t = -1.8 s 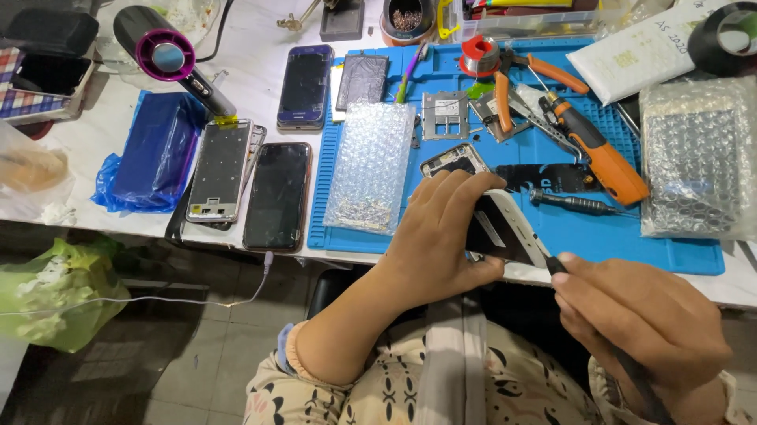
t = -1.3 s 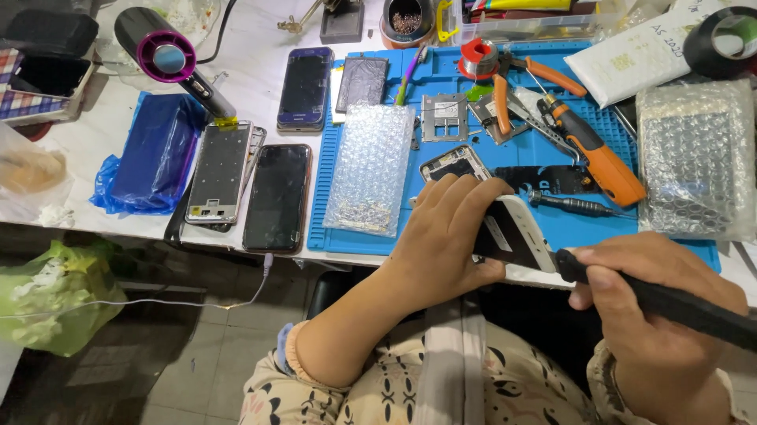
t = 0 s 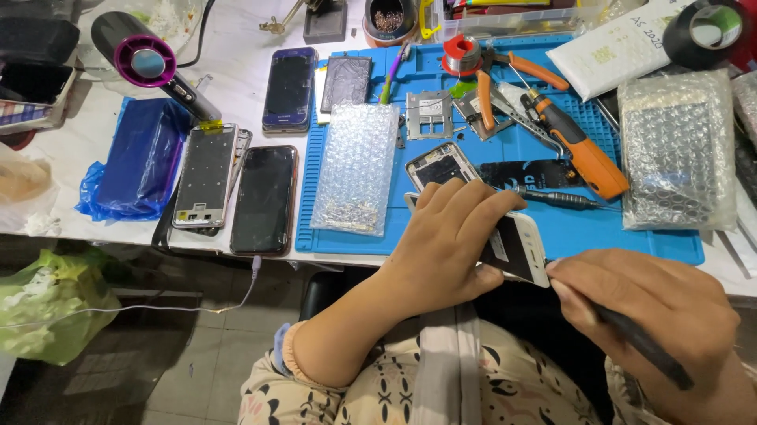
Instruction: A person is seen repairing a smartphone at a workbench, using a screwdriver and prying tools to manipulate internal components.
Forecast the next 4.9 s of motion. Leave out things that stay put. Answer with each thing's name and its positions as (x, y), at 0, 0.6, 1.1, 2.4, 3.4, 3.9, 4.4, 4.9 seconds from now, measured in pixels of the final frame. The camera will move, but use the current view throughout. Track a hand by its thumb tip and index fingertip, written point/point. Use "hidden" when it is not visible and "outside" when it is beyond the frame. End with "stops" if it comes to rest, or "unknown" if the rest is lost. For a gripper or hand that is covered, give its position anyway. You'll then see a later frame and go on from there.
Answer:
white-framed phone screen assembly: (499, 242) (465, 221) (471, 235) (498, 242) (481, 235) (484, 235) (403, 200) (399, 206)
black-handled prying knife: (623, 327) (549, 317) (571, 333) (620, 355) (640, 327) (634, 314) (574, 281) (523, 279)
left hand: (508, 259)/(515, 200) (489, 248)/(455, 172) (496, 261)/(468, 195) (513, 258)/(504, 204) (488, 254)/(483, 187) (491, 248)/(479, 190) (381, 176)/(374, 158) (357, 171)/(395, 153)
right hand: (563, 287)/(557, 278) (519, 301)/(550, 298) (537, 312)/(555, 293) (579, 389)/(553, 276) (600, 304)/(649, 303) (592, 274)/(641, 283) (538, 265)/(556, 251) (494, 267)/(496, 251)

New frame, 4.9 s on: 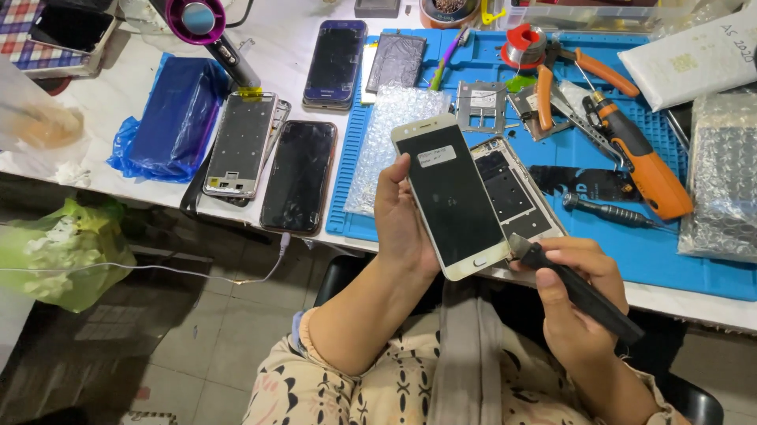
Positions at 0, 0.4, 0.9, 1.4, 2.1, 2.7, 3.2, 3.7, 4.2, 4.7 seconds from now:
white-framed phone screen assembly: (451, 197) (443, 204) (449, 208) (457, 209) (461, 223) (467, 216) (478, 223) (487, 225) (491, 235) (501, 232)
black-handled prying knife: (577, 289) (570, 319) (546, 316) (541, 325) (560, 297) (544, 323) (581, 327) (590, 319) (587, 343) (622, 324)
left hand: (412, 154)/(453, 140) (418, 165)/(387, 120) (432, 167)/(409, 123) (446, 172)/(411, 133) (455, 187)/(415, 147) (494, 246)/(449, 188) (498, 258)/(472, 207) (516, 273)/(480, 211) (529, 276)/(488, 225) (542, 273)/(498, 220)
right hand: (546, 273)/(550, 256) (519, 301)/(539, 289) (508, 300)/(527, 292) (504, 296)/(522, 288) (512, 276)/(531, 271) (499, 281)/(513, 279) (515, 283)/(539, 284) (525, 286)/(551, 279) (523, 300)/(543, 302) (539, 285)/(574, 288)

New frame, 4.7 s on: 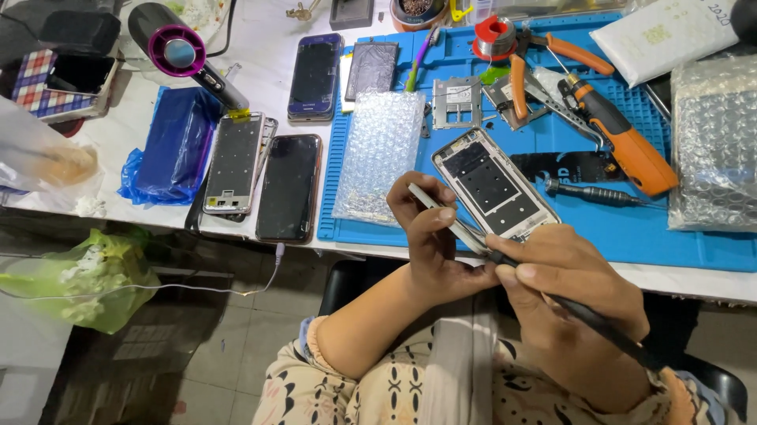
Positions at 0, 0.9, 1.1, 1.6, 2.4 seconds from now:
white-framed phone screen assembly: (457, 228) (512, 147) (516, 171) (488, 137) (516, 146)
black-handled prying knife: (574, 308) (622, 29) (608, 59) (568, 88) (611, 90)
left hand: (501, 265)/(452, 217) (576, 97)/(614, 38) (573, 121)/(611, 135) (514, 128)/(544, 83) (492, 144)/(495, 131)
right hand: (498, 276)/(524, 277) (553, 86)/(602, 27) (584, 98)/(596, 94) (545, 106)/(554, 95) (565, 124)/(556, 105)

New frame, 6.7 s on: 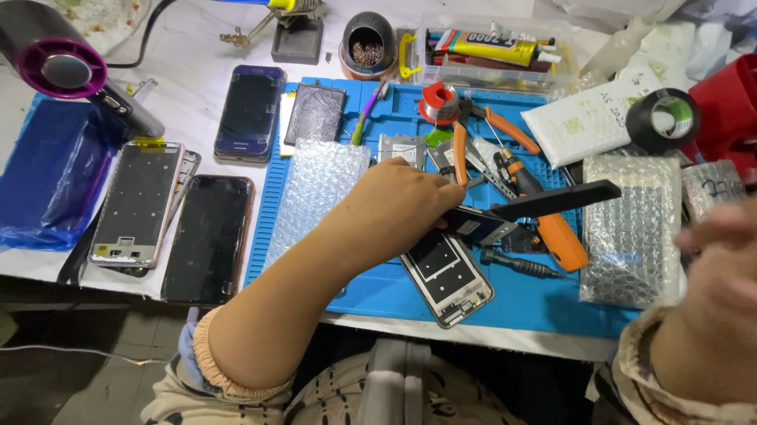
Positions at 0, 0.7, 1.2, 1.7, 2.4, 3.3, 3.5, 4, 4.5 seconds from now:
white-framed phone screen assembly: (464, 222) (468, 218) (472, 221) (480, 220) (478, 220) (483, 226) stops
black-handled prying knife: (555, 201) (535, 212) (558, 177) (570, 184) (574, 204) (579, 199) (579, 199) (567, 252) (550, 274)
left hand: (441, 218)/(440, 210) (434, 209)/(445, 211) (436, 203)/(442, 212) (440, 197)/(472, 180) (458, 220)/(484, 218) (454, 223)/(476, 212) (454, 219)/(474, 212) (462, 220)/(471, 218) (461, 225)/(474, 227)
right hand: (722, 275)/(710, 232) (495, 216)/(486, 213) (507, 195)/(505, 195) (517, 192)/(510, 195) (518, 208)/(515, 205) (524, 206)/(522, 198) (528, 206)/(527, 198) (518, 236)/(507, 235) (508, 239)/(500, 241)

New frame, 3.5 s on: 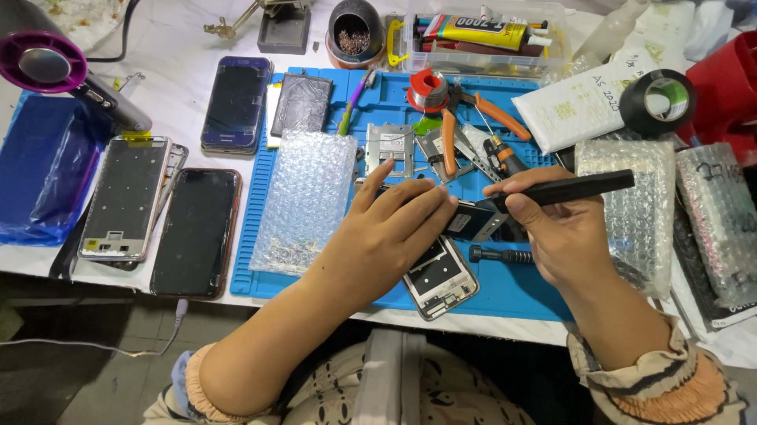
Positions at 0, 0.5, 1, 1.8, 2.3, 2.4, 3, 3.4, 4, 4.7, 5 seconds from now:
white-framed phone screen assembly: (461, 217) (459, 221) (459, 223) (464, 218) (459, 218) (459, 221) (442, 229) (438, 234) (438, 235) (436, 236) (432, 240)
black-handled prying knife: (561, 190) (544, 245) (528, 267) (576, 212) (575, 213) (576, 215) (554, 215) (557, 203) (553, 199) stops
left hand: (433, 212)/(453, 205) (440, 214)/(448, 211) (439, 218)/(451, 220) (437, 223)/(455, 211) (436, 222)/(452, 212) (437, 219)/(448, 211) (427, 223)/(434, 218) (422, 233)/(432, 226) (425, 232)/(432, 225) (421, 233)/(430, 225) (417, 233)/(428, 220)
right hand: (510, 198)/(509, 189) (494, 229)/(484, 228) (485, 232)/(478, 234) (513, 213)/(513, 203) (509, 214)/(510, 205) (509, 214)/(511, 205) (525, 215)/(522, 204) (528, 205)/(524, 199) (515, 207)/(514, 203) (518, 200)/(520, 193) (522, 197)/(525, 190)

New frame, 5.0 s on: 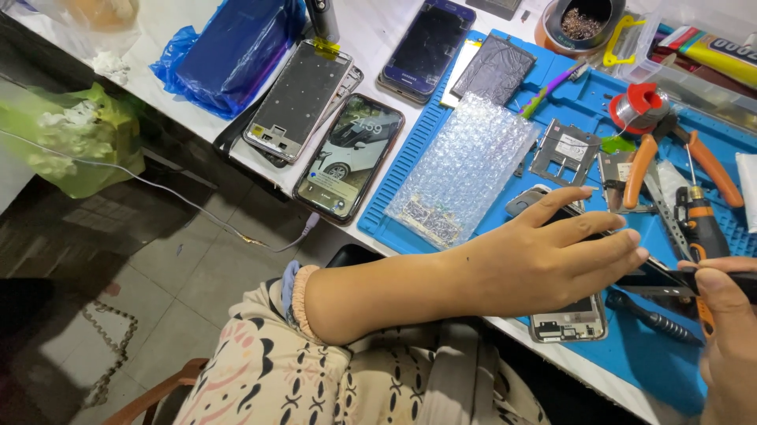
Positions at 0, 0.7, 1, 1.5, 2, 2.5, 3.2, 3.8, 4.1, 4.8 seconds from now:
white-framed phone screen assembly: (633, 276) (610, 256) (596, 242) (602, 231) stops
black-handled prying knife: (736, 283) (732, 298) (705, 281) (700, 271) (704, 274) stops
left hand: (614, 261)/(640, 254) (544, 270)/(581, 262) (318, 183)/(360, 165) (275, 171)/(314, 172) (276, 149)/(319, 140) (305, 166)/(325, 163) (331, 195)/(330, 123) (331, 195)/(328, 124) (315, 129)/(315, 112) (290, 186)/(325, 165)
right hand: (703, 266)/(706, 260) (697, 277)/(685, 273) (699, 274)/(684, 262) (704, 265)/(691, 254) (702, 264)/(689, 256) (704, 261)/(689, 257) (702, 265)/(694, 257) stops

